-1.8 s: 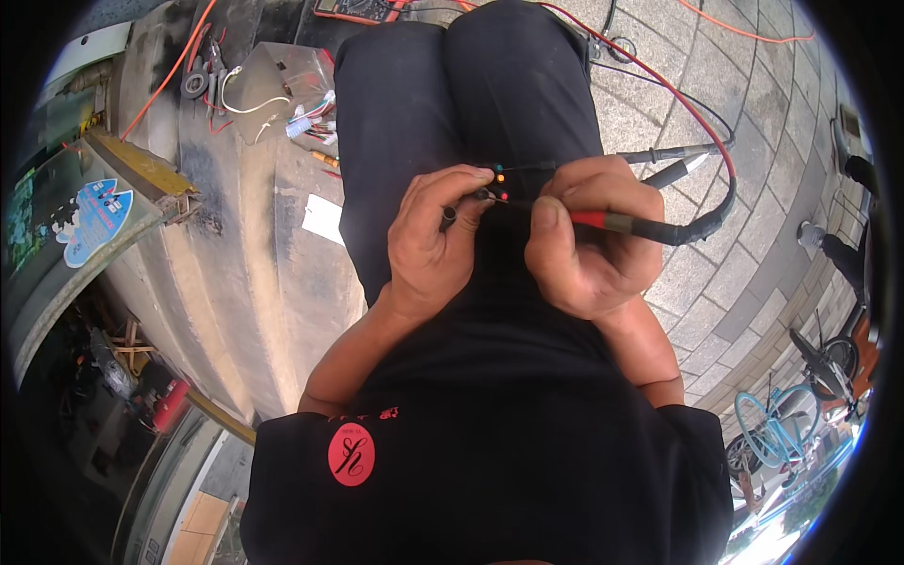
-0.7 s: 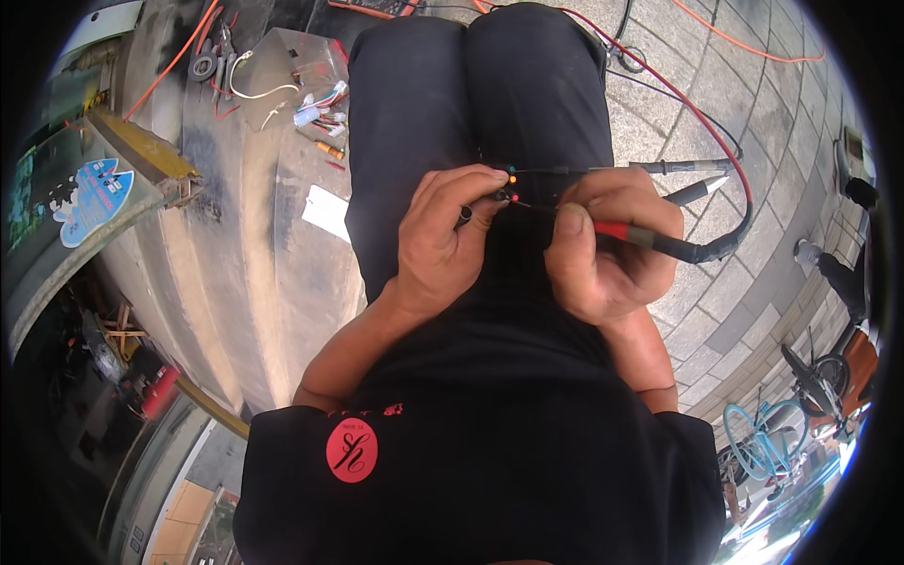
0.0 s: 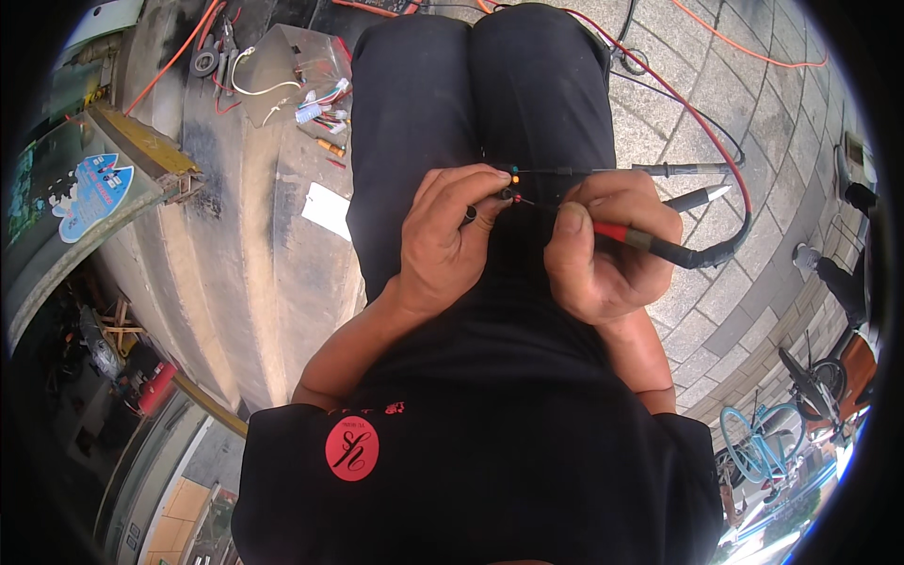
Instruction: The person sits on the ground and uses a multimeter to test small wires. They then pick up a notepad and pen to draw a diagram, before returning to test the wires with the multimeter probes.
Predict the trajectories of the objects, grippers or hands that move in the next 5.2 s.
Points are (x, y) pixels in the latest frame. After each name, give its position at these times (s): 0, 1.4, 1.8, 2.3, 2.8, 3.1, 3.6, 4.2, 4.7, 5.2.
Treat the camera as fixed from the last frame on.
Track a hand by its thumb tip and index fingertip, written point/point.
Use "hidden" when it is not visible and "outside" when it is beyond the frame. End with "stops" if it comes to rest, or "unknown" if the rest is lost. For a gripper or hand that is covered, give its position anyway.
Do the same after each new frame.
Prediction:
red multimeter probe: (612, 230) hidden (615, 230) (616, 231) (614, 228) (615, 231) (671, 221) (637, 157) (650, 157) (646, 143)
black multimeter probe: (677, 169) (677, 169) (677, 169) (677, 169) (677, 169) (677, 169) (677, 169) (689, 128) (701, 123) (699, 96)
black pen with silver tip: (678, 203) hidden (682, 204) (681, 205) (680, 200) (681, 204) (709, 198) (670, 156) (675, 150) (675, 134)
black cable with round connectors and colored wire ends: (500, 195) (500, 195) (500, 195) (500, 195) (501, 195) (501, 195) (491, 179) (499, 178) (508, 173) (517, 161)

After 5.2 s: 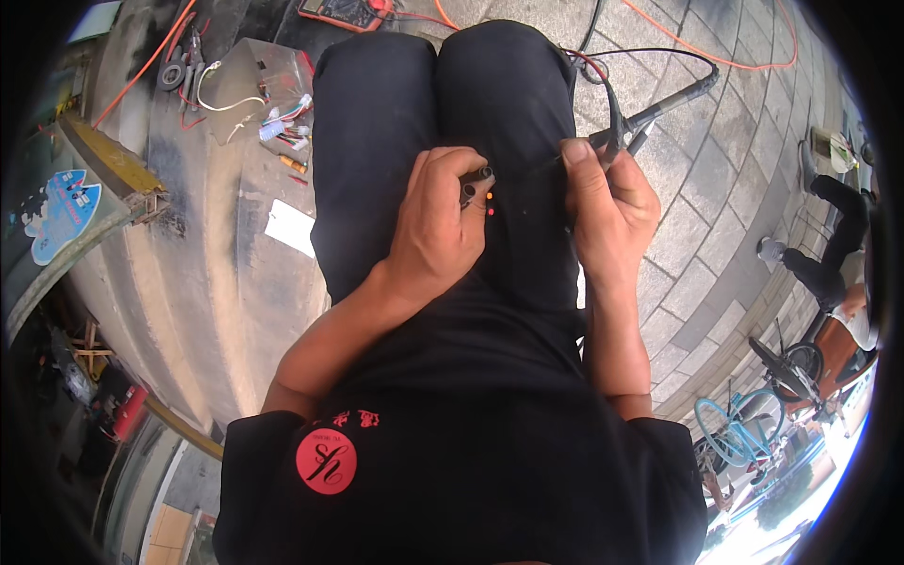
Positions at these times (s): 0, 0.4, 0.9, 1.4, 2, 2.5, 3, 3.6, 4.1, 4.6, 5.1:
red multimeter probe: (605, 155) (613, 140) (637, 113) (626, 103) (639, 166) (591, 160) (582, 151) (624, 155) (599, 165) (594, 173) (587, 186)
black multimeter probe: (658, 109) (664, 97) (685, 74) (662, 63) (637, 98) stops
black pen with silver tip: (634, 145) (639, 131) (660, 105) (643, 94) (670, 111) (660, 115) (649, 112) (672, 133) (653, 138) (651, 144) (648, 154)
black cable with round connectors and colored wire ends: (477, 177) (456, 185) (477, 145) (476, 143) (464, 147) (449, 176) (451, 174) stops
left hand: (478, 178)/(475, 163) (462, 185)/(455, 170) (477, 147)/(476, 131) (479, 144)/(475, 130) (467, 150)/(460, 132) (462, 179)/(450, 155) (462, 179)/(452, 155) stops
right hand: (574, 144)/(570, 159) (579, 128)/(570, 139) (598, 94)/(594, 111) (591, 86)/(583, 98) (671, 113)/(614, 128) (625, 141)/(588, 116) (615, 131)/(579, 118) (582, 160)/(602, 119) (552, 168)/(576, 132) (543, 172)/(568, 137) (538, 181)/(558, 152)

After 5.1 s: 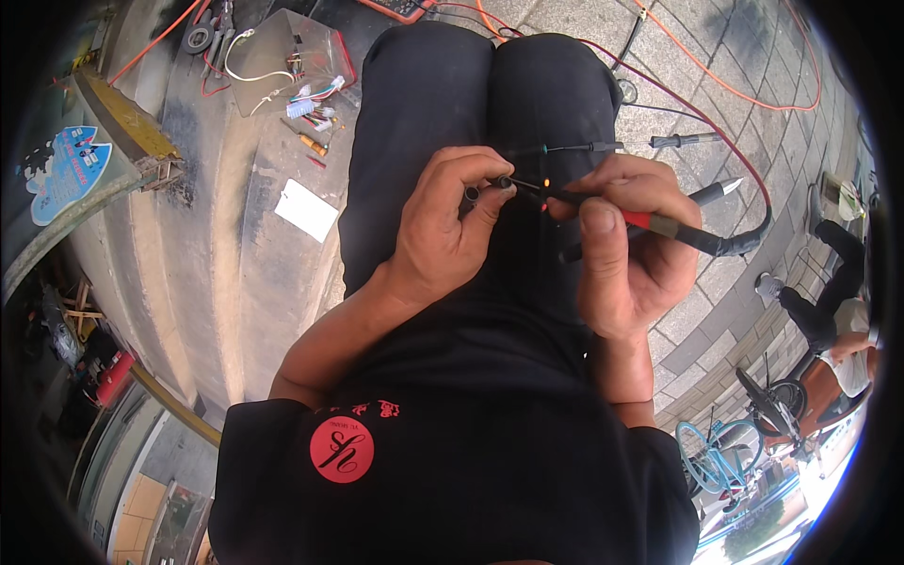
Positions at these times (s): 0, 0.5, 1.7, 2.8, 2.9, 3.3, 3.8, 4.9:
red multimeter probe: (636, 219) (639, 221) (680, 223) (648, 210) (647, 210) (643, 209) (648, 219) (652, 227)
black pen with silver tip: (695, 199) (697, 201) (724, 192) (708, 183) (707, 182) (703, 181) (711, 190) (717, 196)
black cable with round connectors and colored wire ends: (499, 182) (498, 183) (472, 184) (469, 188) (468, 187) (467, 186) (470, 188) (476, 199)
left hand: (507, 188)/(503, 164) (508, 188)/(501, 165) (476, 203)/(483, 177) (466, 203)/(477, 180) (465, 203)/(476, 180) (463, 204)/(476, 179) (473, 202)/(478, 180) (481, 215)/(476, 183)
right hand: (589, 206)/(613, 182) (588, 206)/(616, 181) (660, 218)/(666, 190) (599, 198)/(631, 168) (601, 203)/(626, 173) (596, 203)/(619, 174) (602, 209)/(626, 181) (606, 217)/(633, 189)

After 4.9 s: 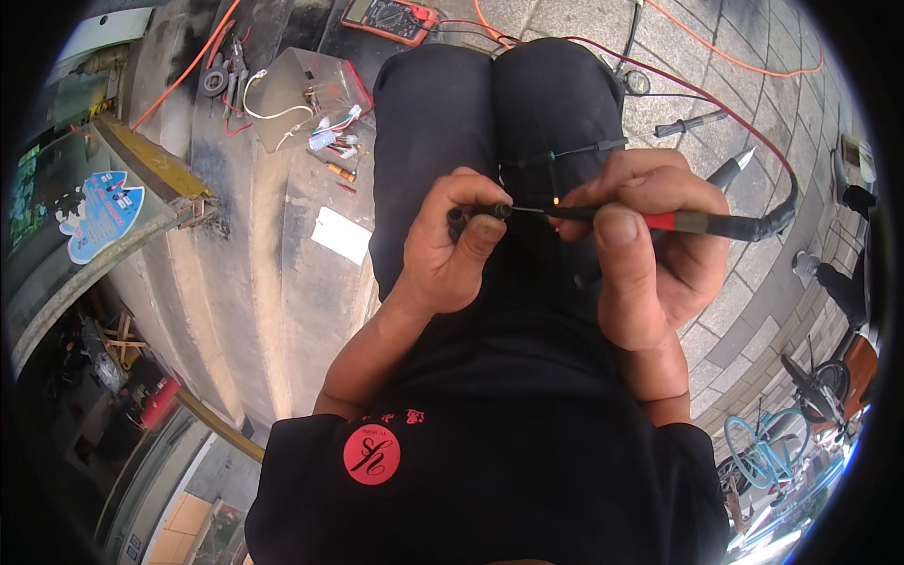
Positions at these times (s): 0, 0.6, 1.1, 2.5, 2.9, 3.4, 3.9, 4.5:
red multimeter probe: (655, 220) (662, 228) (661, 225) (691, 223) (684, 210) (661, 184) (648, 178) (654, 185)
black pen with silver tip: (718, 179) (720, 180) (719, 181) (731, 181) (711, 174) (621, 246) (614, 237) (617, 247)
black cable with round connectors and colored wire ends: (493, 212) (497, 220) (495, 220) (487, 210) (407, 178) (212, 328) (206, 199) (271, 145)
left hand: (499, 227)/(492, 196) (503, 236)/(502, 205) (498, 236)/(498, 203) (487, 228)/(495, 195) (382, 198)/(413, 153) (186, 367)/(176, 311) (159, 217)/(154, 152) (239, 171)/(262, 109)
right hand: (608, 217)/(632, 185) (610, 228)/(635, 186) (615, 226)/(636, 194) (657, 219)/(665, 185) (656, 203)/(662, 175) (634, 179)/(636, 160) (630, 172)/(629, 152) (635, 178)/(633, 168)

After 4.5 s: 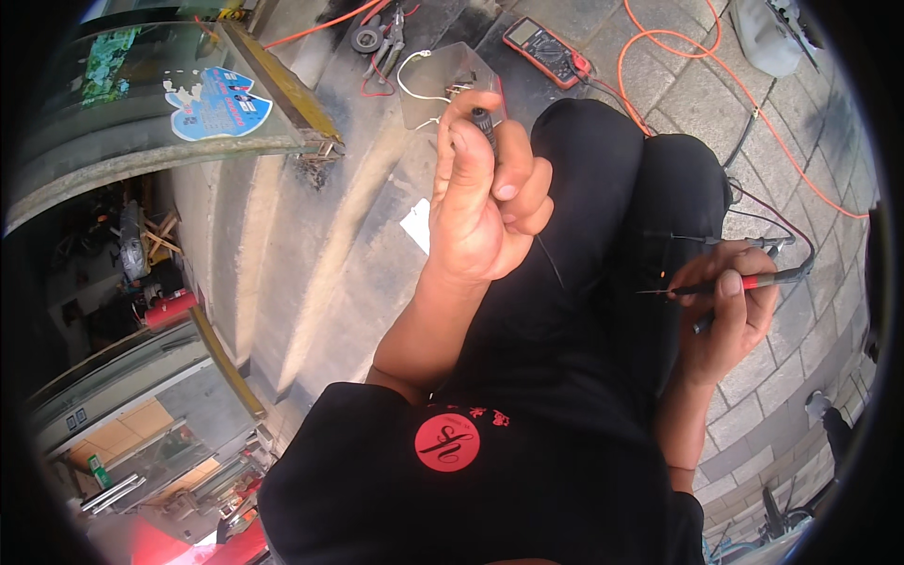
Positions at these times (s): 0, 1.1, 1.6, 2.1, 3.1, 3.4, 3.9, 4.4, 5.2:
red multimeter probe: (743, 284) (718, 289) (721, 287) (704, 287) (697, 304) stops
black pen with silver tip: (703, 323) (764, 257) (767, 257) (758, 260) (759, 282) stops
black cable with round connectors and colored wire ends: (483, 127) (551, 238) (553, 233) (557, 239) (580, 242) stops
left hand: (440, 134)/(487, 93) (535, 232)/(572, 241) (527, 198)/(558, 248) (538, 200)/(558, 251) (564, 207)/(578, 251) (566, 205)/(572, 253) (566, 208)/(573, 255) stops
right hand: (733, 274)/(732, 266) (682, 284)/(711, 250) (688, 278)/(717, 251) (653, 273)/(694, 250) (650, 284)/(693, 266) (651, 285)/(692, 269) (654, 288)/(693, 268) (651, 286)/(694, 264) (646, 283)/(689, 259)

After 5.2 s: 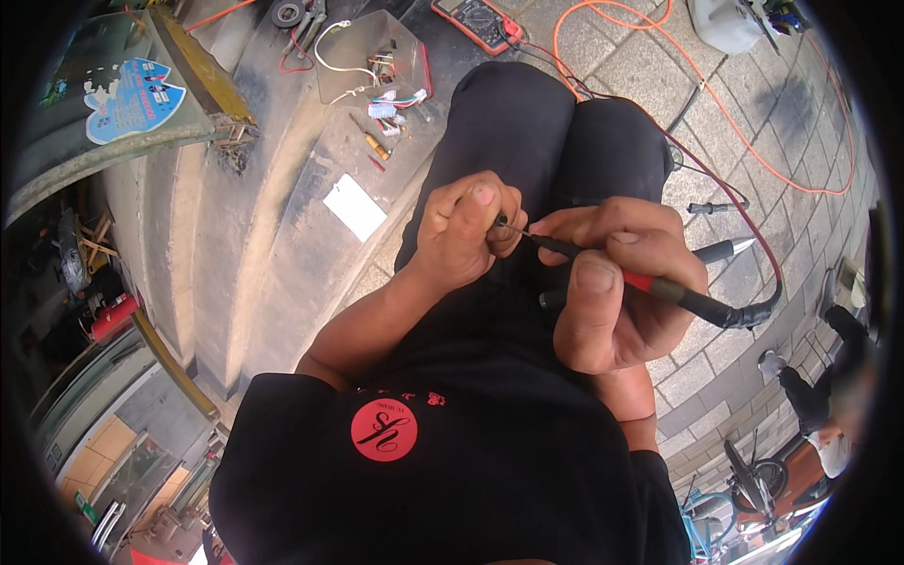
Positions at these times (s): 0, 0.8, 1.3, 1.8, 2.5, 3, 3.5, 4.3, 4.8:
red multimeter probe: (636, 280) (648, 281) (715, 311) (681, 256) (675, 205) (699, 236) (682, 258) (685, 334) (695, 360)
black multimeter probe: (713, 208) (713, 208) (713, 208) (713, 208) (698, 176) (777, 227) (782, 249) (735, 260) (728, 279)
black pen with silver tip: (706, 256) (713, 257) (659, 350) (645, 297) (647, 286) (649, 277) (636, 288) (733, 286) (693, 380)
black cable with round connectors and colored wire ends: (500, 219) (504, 221) (507, 195) (557, 210) (562, 251) (562, 202) (543, 207) (553, 206) (530, 206)
left hand: (486, 184)/(495, 230) (485, 182)/(497, 231) (497, 192)/(505, 221) (557, 212)/(550, 201) (570, 243)/(556, 238) (581, 209)/(582, 208) (587, 209)/(583, 228) (542, 208)/(546, 233) (513, 212)/(524, 237)
right hand: (573, 260)/(623, 234) (598, 262)/(644, 238) (699, 312)/(708, 284) (667, 239)/(662, 234) (670, 179)/(659, 197) (671, 211)/(674, 216) (647, 228)/(661, 226) (724, 325)/(675, 305) (735, 370)/(705, 333)

